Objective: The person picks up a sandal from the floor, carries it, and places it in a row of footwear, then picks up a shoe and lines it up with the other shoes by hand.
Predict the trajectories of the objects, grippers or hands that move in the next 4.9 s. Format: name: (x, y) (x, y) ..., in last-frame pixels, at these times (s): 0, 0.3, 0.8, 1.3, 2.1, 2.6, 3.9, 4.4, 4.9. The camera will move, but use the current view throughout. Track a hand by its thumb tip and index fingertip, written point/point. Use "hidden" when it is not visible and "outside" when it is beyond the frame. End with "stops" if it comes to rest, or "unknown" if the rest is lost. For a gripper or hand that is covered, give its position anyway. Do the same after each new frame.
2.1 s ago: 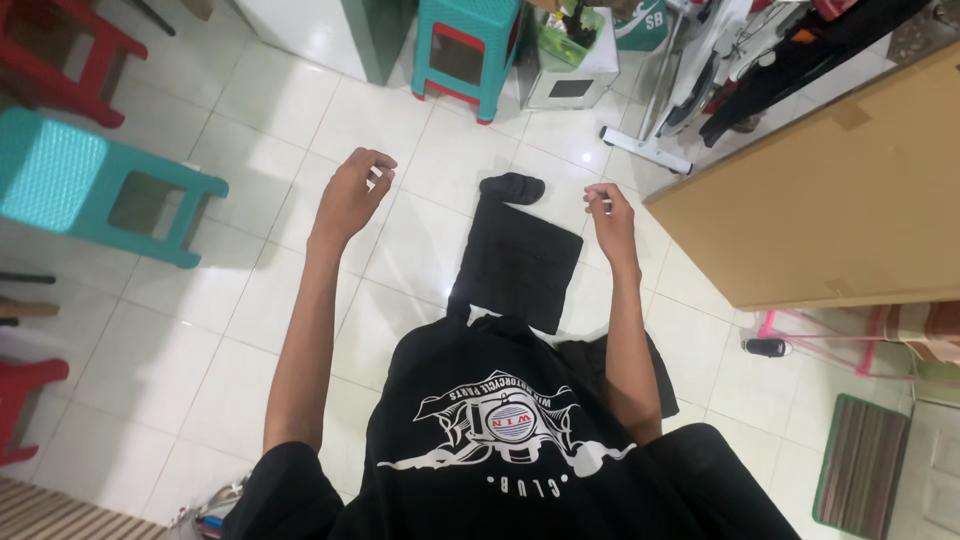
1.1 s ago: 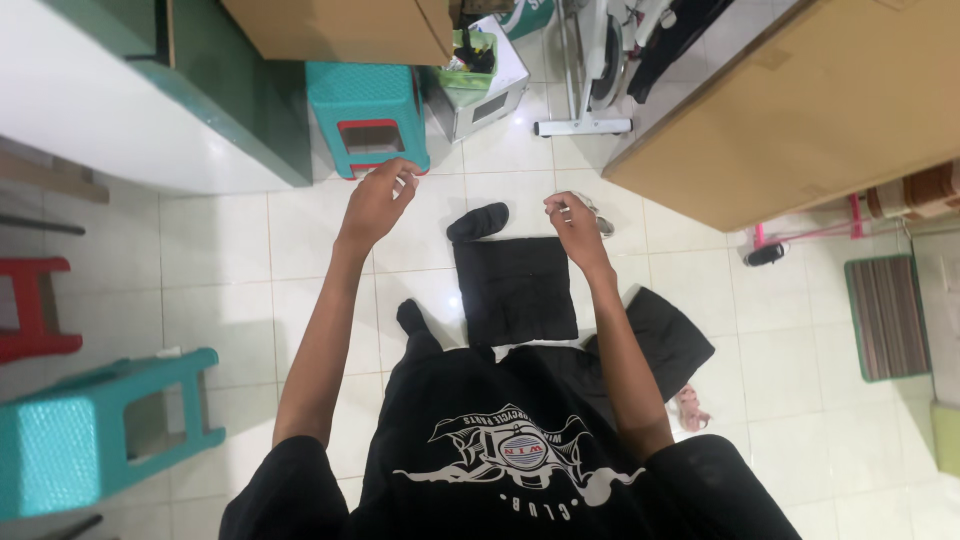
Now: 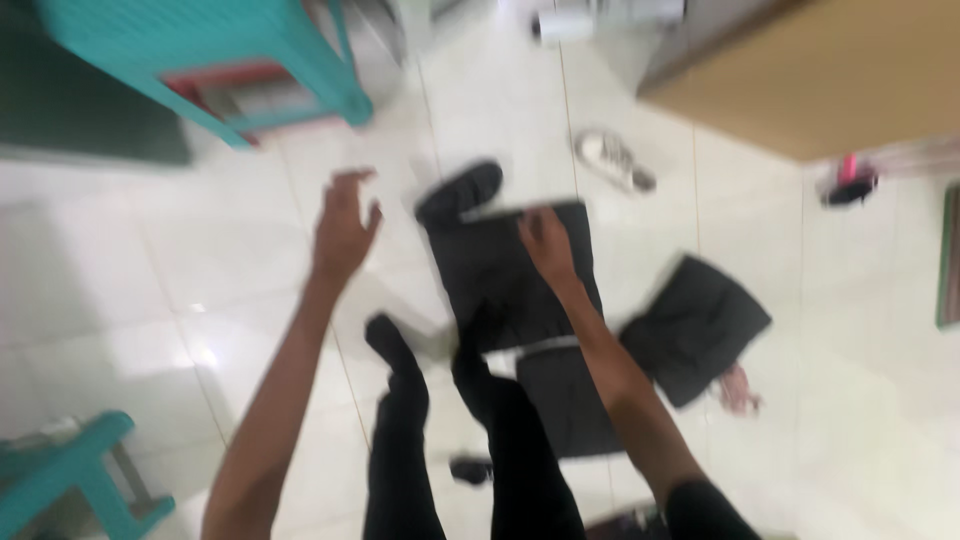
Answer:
black two-strap sandal: (459, 193) (459, 193) (469, 197) (495, 206) (640, 410) outside outside outside outside
left hand: (378, 203)/(371, 170) (390, 220)/(389, 199) (380, 218)/(382, 207) (417, 255)/(416, 236) (556, 456)/(565, 364) outside outside outside outside
right hand: (524, 222)/(531, 212) (492, 220)/(504, 208) (461, 212)/(483, 192) (496, 236)/(516, 209) (652, 452)/(693, 401) outside outside outside outside

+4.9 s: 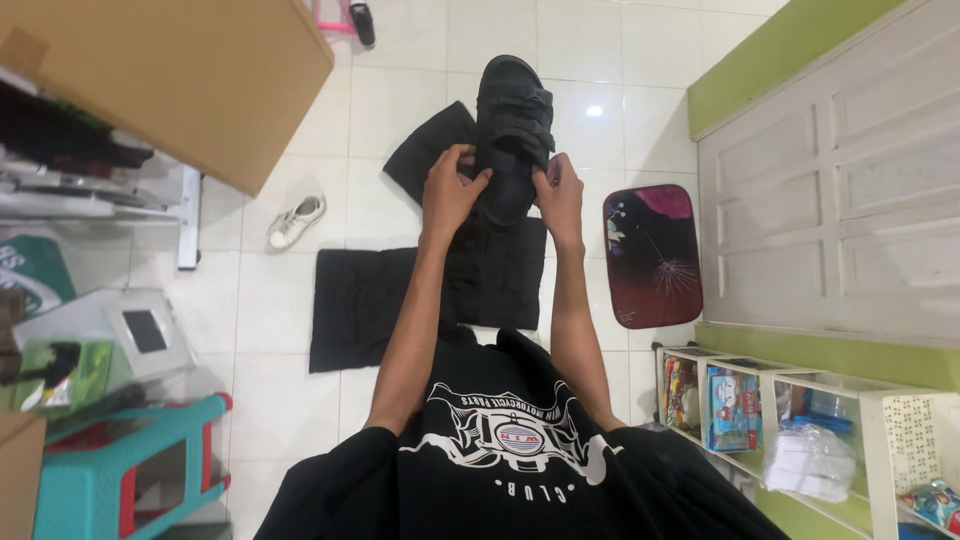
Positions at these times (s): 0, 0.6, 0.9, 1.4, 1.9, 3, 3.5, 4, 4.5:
black two-strap sandal: (510, 138) (534, 23) (546, 5) (571, 7) outside outside outside outside outside
left hand: (489, 172)/(472, 152) (505, 43)/(490, 24) (518, 20)/(504, 2) (540, 21)/(533, 3) outside outside outside outside outside
right hand: (535, 165)/(544, 177) (551, 58)/(561, 75) (560, 38)/(570, 55) (580, 42)/(588, 60) outside/(618, 9) outside outside outside outside

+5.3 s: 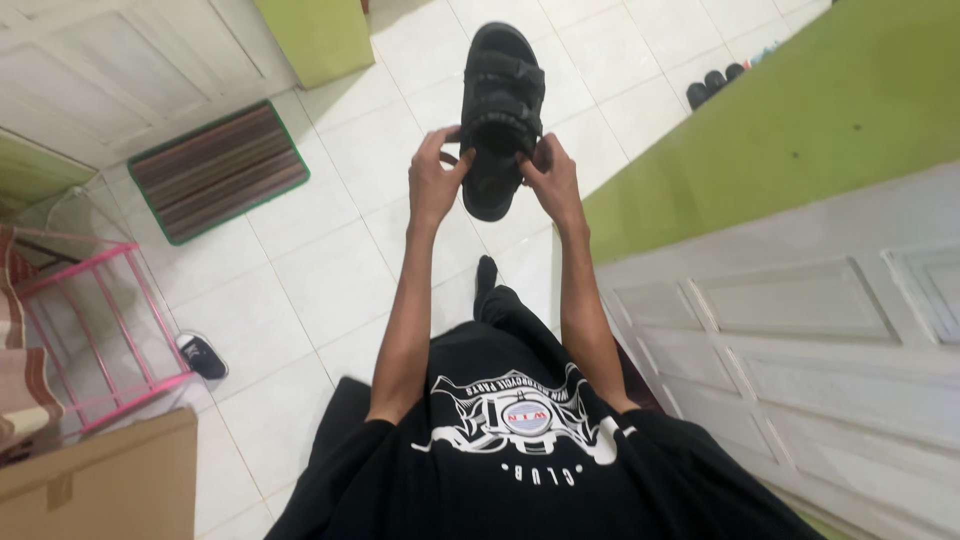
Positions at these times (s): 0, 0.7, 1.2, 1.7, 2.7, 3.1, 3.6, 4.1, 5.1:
black two-strap sandal: (498, 120) outside outside outside outside outside outside outside outside
left hand: (473, 152)/(461, 126) outside outside outside outside outside outside outside outside
right hand: (518, 154)/(533, 162) (531, 4)/(543, 12) outside outside outside outside outside outside outside

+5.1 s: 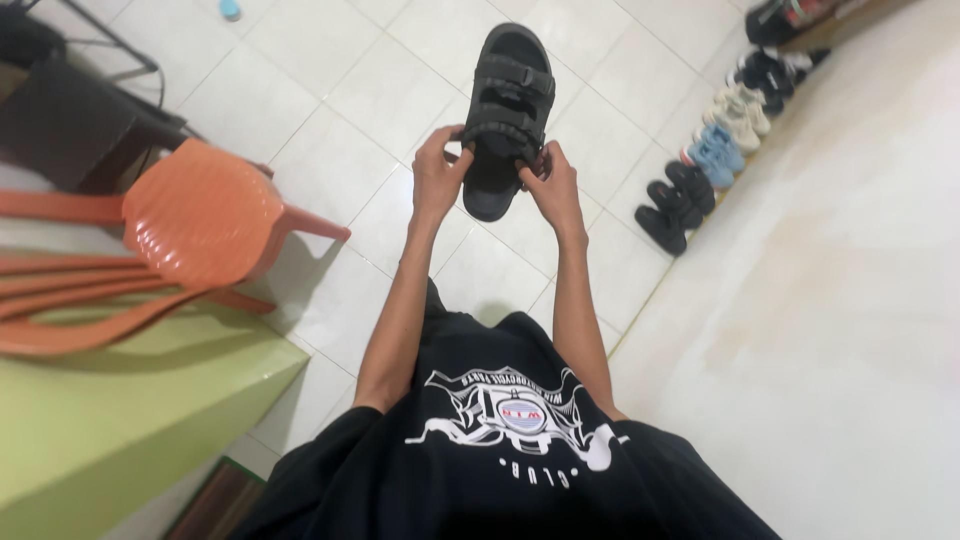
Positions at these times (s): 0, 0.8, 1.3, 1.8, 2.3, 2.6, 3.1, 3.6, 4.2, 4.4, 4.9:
black two-strap sandal: (506, 120) (557, 49) (541, 59) (550, 33) outside outside outside outside outside (735, 25) (757, 98)
left hand: (470, 144)/(466, 123) (512, 53)/(519, 33) (496, 59)/(502, 43) (509, 34)/(513, 19) outside outside outside outside outside outside outside
right hand: (520, 163)/(538, 166) (550, 103)/(567, 116) (530, 109)/(543, 124) (541, 80)/(553, 95) (605, 12)/(617, 25) (649, 6)/(660, 20) (695, 4)/(701, 16) outside (716, 2)/(708, 14) (713, 43)/(709, 50) (732, 106)/(724, 113)

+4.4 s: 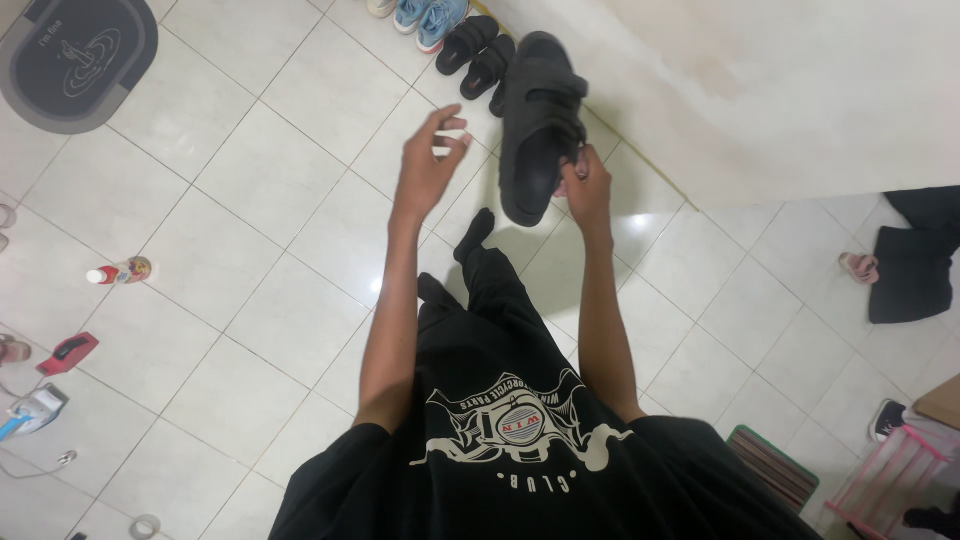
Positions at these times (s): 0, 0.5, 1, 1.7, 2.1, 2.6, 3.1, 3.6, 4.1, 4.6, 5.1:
black two-strap sandal: (538, 127) (590, 103) (608, 96) (611, 90) (595, 87) (575, 102) (556, 123) (531, 137) (521, 139) (530, 115) (530, 115)
left hand: (469, 139)/(459, 105) (481, 58)/(479, 41) (514, 11)/outside outside outside (513, 16)/(524, 5) (500, 65)/(509, 55) (501, 77)/(503, 68) (505, 92)/(499, 92) (502, 69)/(503, 61) (560, 16)/(550, 14)
right hand: (563, 159)/(569, 164) (605, 124)/(609, 133) (628, 105)/(631, 116) (620, 90)/(623, 102) (601, 82)/(604, 92) (578, 99)/(580, 106) (555, 123)/(557, 126) (543, 126)/(547, 129) (540, 124)/(538, 127) (538, 111)/(546, 111) (599, 75)/(595, 87)

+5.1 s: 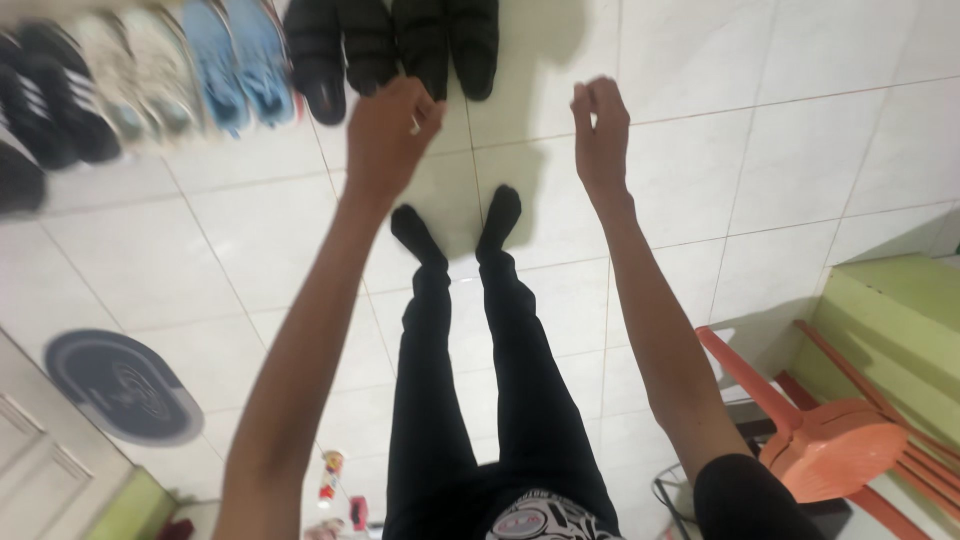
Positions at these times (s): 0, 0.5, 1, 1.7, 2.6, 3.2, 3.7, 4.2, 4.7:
left hand: (443, 107)/(426, 122) (725, 111)/(645, 143) (890, 273)/outside outside outside outside outside outside outside
right hand: (578, 88)/(583, 107) outside/(932, 178) outside outside outside outside outside outside outside

